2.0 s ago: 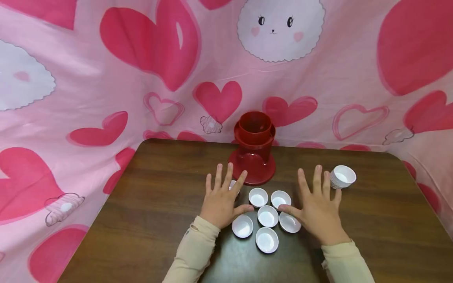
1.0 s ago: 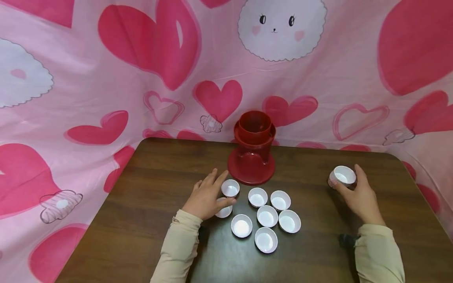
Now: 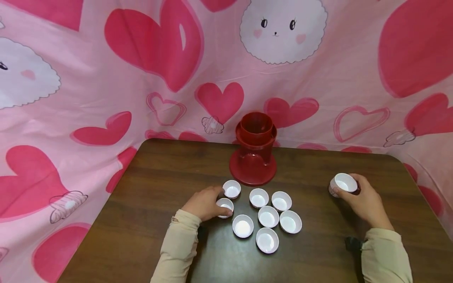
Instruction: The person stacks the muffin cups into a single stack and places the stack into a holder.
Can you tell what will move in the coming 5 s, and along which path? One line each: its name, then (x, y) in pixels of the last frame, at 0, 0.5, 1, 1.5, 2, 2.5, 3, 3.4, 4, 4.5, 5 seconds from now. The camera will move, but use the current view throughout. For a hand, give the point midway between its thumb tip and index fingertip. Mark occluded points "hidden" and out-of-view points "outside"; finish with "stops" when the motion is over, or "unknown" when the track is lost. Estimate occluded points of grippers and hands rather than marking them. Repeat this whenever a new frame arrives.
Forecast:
stack of white muffin cups: (343, 185) (344, 185) (344, 185) (344, 186) (344, 187) (344, 187) (345, 187) (346, 188) (348, 190) (350, 191) (353, 192)
white muffin cup: (224, 208) (226, 207) (224, 207) (229, 194) (264, 185) (304, 175) (333, 169) (343, 170) (344, 177) (352, 180) (356, 184)
left hand: (228, 205) (228, 211) (225, 209) (234, 195) (269, 186) (310, 174) (338, 168) (349, 170) (349, 177) (357, 179) (361, 183)

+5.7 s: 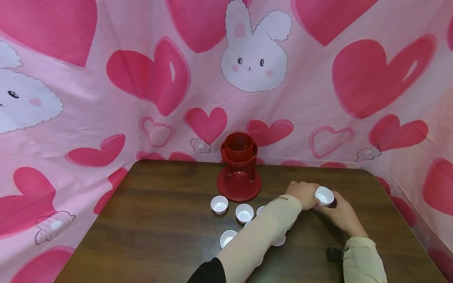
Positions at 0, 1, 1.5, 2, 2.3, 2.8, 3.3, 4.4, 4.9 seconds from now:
white muffin cup: (219, 205) (219, 205) (219, 205) (219, 205) (219, 205) (220, 206) (221, 205) (222, 199) (224, 194)
left hand: (323, 198) (294, 193) (267, 195) (230, 192) (216, 197) (219, 206) (222, 206) (224, 200) (226, 193)

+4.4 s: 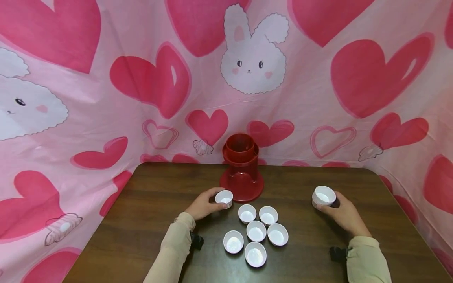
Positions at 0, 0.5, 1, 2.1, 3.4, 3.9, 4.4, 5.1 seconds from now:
stack of white muffin cups: (323, 197) (323, 197) (323, 197) (315, 197) stops
white muffin cup: (224, 199) (226, 194) (239, 190) (284, 183) (317, 195) stops
left hand: (227, 200) (228, 193) (241, 190) (286, 184) (319, 194) (316, 197) (292, 199) (253, 214)
right hand: (326, 201) (326, 201) (325, 200) (315, 201) stops

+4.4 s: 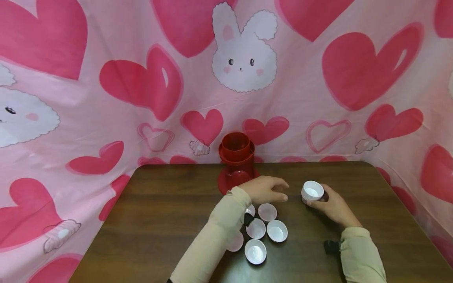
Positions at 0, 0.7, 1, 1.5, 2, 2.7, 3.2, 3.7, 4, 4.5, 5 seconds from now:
white muffin cup: (250, 211) (250, 211) (246, 211) (245, 207) (251, 199) (264, 188) (286, 184) (312, 187) (315, 185) (314, 188) (315, 189)
left hand: (289, 195) (251, 212) (251, 215) (249, 210) (255, 200) (268, 189) (290, 186) (317, 188) (320, 186) (319, 190) (317, 192)

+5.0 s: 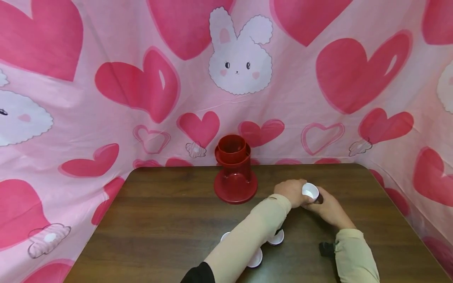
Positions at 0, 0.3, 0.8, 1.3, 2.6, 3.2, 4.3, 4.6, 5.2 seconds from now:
white muffin cup: (225, 237) (225, 237) (225, 237) (225, 237) (232, 219) (266, 196) (302, 183) (312, 187) (312, 190)
left hand: (312, 194) (304, 202) (283, 212) (244, 237) (238, 219) (268, 196) (302, 183) (312, 186) (313, 190)

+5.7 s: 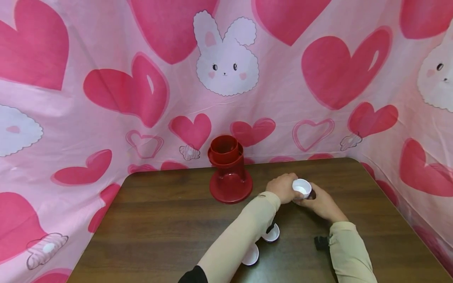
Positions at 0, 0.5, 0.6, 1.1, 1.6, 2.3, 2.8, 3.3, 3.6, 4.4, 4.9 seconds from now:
white muffin cup: (251, 255) (251, 255) (251, 255) (251, 255) (251, 255) (251, 255) (245, 253) (227, 243) (228, 232) (260, 199) (279, 189)
left hand: (302, 191) (297, 197) (295, 199) (260, 227) (250, 248) (255, 250) (249, 252) (233, 244) (232, 232) (264, 201) (283, 190)

